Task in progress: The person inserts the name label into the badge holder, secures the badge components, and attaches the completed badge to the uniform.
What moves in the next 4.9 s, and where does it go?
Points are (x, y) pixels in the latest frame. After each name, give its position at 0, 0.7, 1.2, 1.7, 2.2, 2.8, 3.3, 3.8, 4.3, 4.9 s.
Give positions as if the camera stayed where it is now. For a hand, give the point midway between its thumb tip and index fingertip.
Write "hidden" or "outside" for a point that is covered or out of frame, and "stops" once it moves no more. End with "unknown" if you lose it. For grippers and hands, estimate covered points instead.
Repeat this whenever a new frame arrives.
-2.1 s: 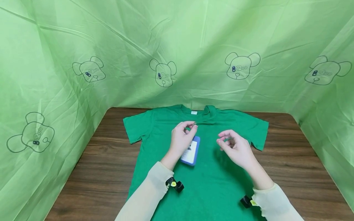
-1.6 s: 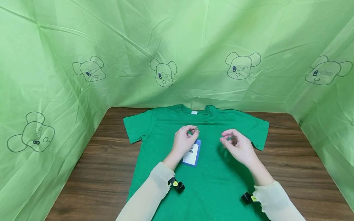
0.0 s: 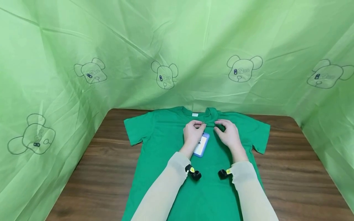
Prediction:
left hand: (203, 124) (207, 123) (206, 122) (209, 123) (210, 124) (212, 123) (213, 123) (213, 124) stops

